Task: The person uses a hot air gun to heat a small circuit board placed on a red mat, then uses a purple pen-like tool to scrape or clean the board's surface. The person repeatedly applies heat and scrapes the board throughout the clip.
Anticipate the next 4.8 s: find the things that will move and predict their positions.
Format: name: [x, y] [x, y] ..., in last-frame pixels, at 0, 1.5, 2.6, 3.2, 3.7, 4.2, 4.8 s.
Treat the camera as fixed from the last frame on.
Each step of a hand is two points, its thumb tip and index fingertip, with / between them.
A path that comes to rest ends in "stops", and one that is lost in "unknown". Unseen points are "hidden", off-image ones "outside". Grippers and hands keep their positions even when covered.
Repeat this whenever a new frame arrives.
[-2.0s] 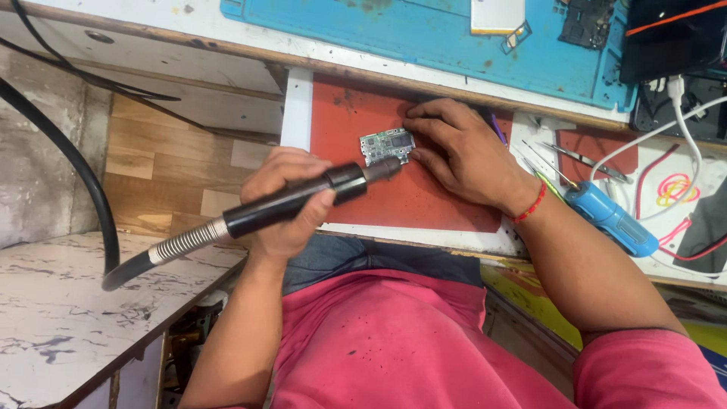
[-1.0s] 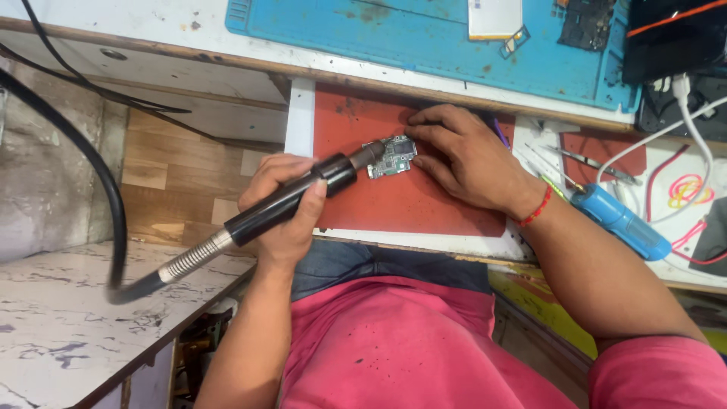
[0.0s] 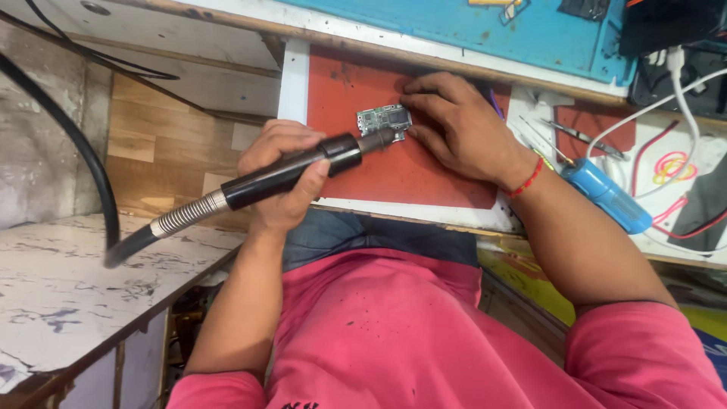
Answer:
left hand: [329, 164]/[313, 148] [315, 145]/[306, 132] [332, 166]/[319, 148] [316, 150]/[304, 139] [323, 160]/[309, 147] [330, 170]/[318, 152] [336, 163]/[319, 142]

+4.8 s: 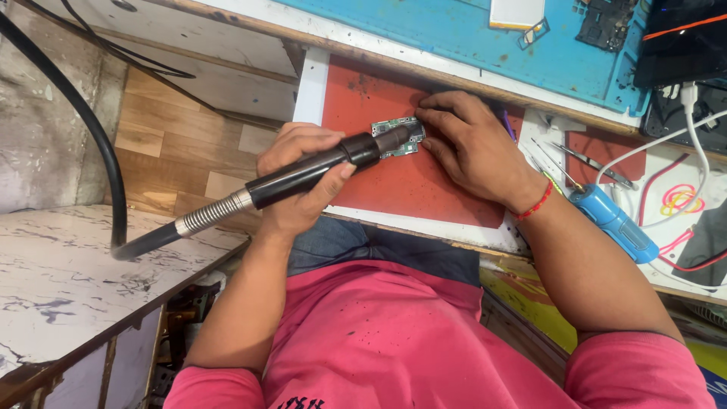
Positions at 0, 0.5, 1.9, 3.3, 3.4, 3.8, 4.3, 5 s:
black hot air gun: [312, 172] [300, 177] [305, 178] [298, 179] [285, 174] [284, 174] [291, 172] [295, 169]
left hand: [350, 166]/[335, 144] [333, 161]/[323, 150] [341, 164]/[328, 146] [332, 162]/[322, 153] [316, 156]/[309, 149] [315, 152]/[306, 148] [328, 160]/[316, 149] [332, 158]/[322, 147]

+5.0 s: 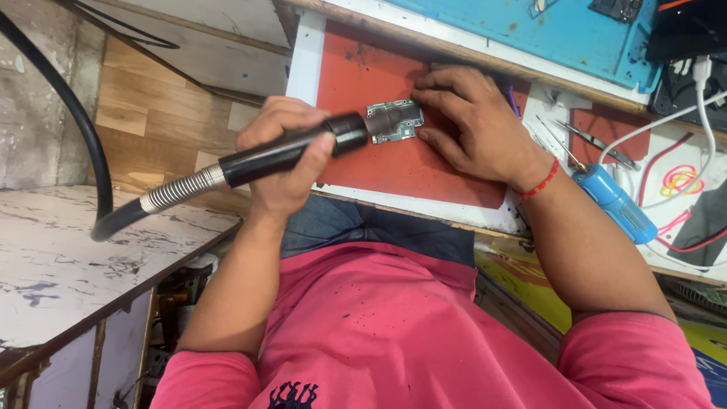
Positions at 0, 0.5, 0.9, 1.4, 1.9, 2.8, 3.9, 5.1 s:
left hand: [333, 139]/[321, 127] [340, 155]/[330, 134] [325, 134]/[312, 123] [343, 148]/[331, 131] [340, 149]/[330, 130] [325, 123]/[313, 116] stops

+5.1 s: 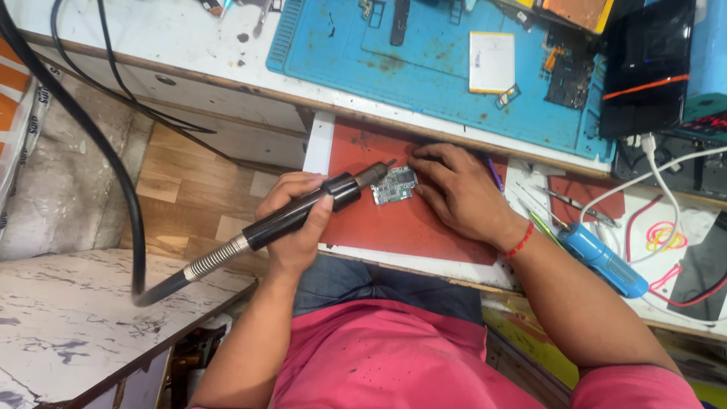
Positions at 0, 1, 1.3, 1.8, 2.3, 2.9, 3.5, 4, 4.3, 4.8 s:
left hand: [327, 197]/[319, 186] [331, 199]/[322, 188] [338, 207]/[327, 195] [337, 208]/[329, 196] [339, 212]/[332, 202] [335, 203]/[326, 197] [329, 202]/[322, 194] [324, 199]/[319, 190] [336, 207]/[327, 197] [342, 215]/[334, 200]

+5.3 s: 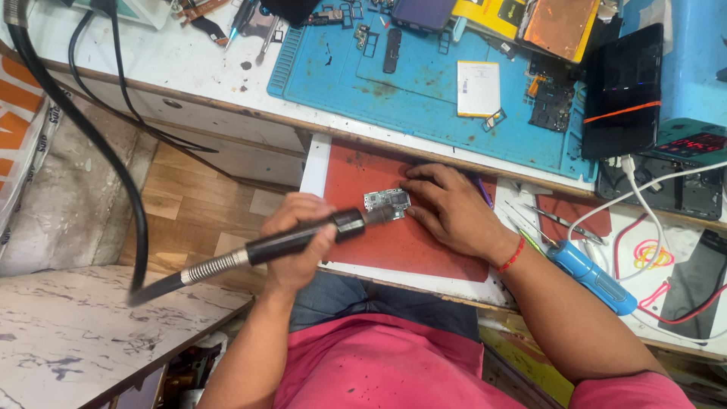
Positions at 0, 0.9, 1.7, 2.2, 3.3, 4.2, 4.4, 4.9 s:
black hot air gun: [304, 237] [295, 231] [297, 235] [298, 232] [302, 240] [298, 230] [291, 230] [290, 227]
left hand: [336, 229]/[329, 219] [320, 213]/[312, 204] [323, 220]/[316, 212] [325, 221]/[318, 212] [333, 226]/[326, 217] [325, 220]/[319, 211] [315, 213]/[312, 204] [314, 211]/[309, 203]

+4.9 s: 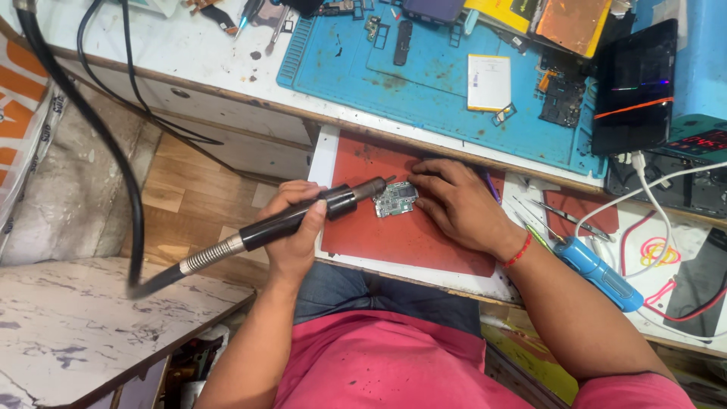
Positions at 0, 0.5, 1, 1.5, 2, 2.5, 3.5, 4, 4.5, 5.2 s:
black hot air gun: [298, 219] [302, 223] [299, 215] [299, 223] [296, 221] [298, 220] [300, 221] [308, 229] stops
left hand: [322, 204]/[317, 196] [328, 209]/[325, 199] [325, 202]/[318, 189] [325, 209]/[322, 199] [317, 203]/[316, 196] [324, 206]/[321, 197] [326, 208]/[317, 200] [336, 218]/[328, 210] [337, 222]/[330, 215] [337, 217]/[326, 209]

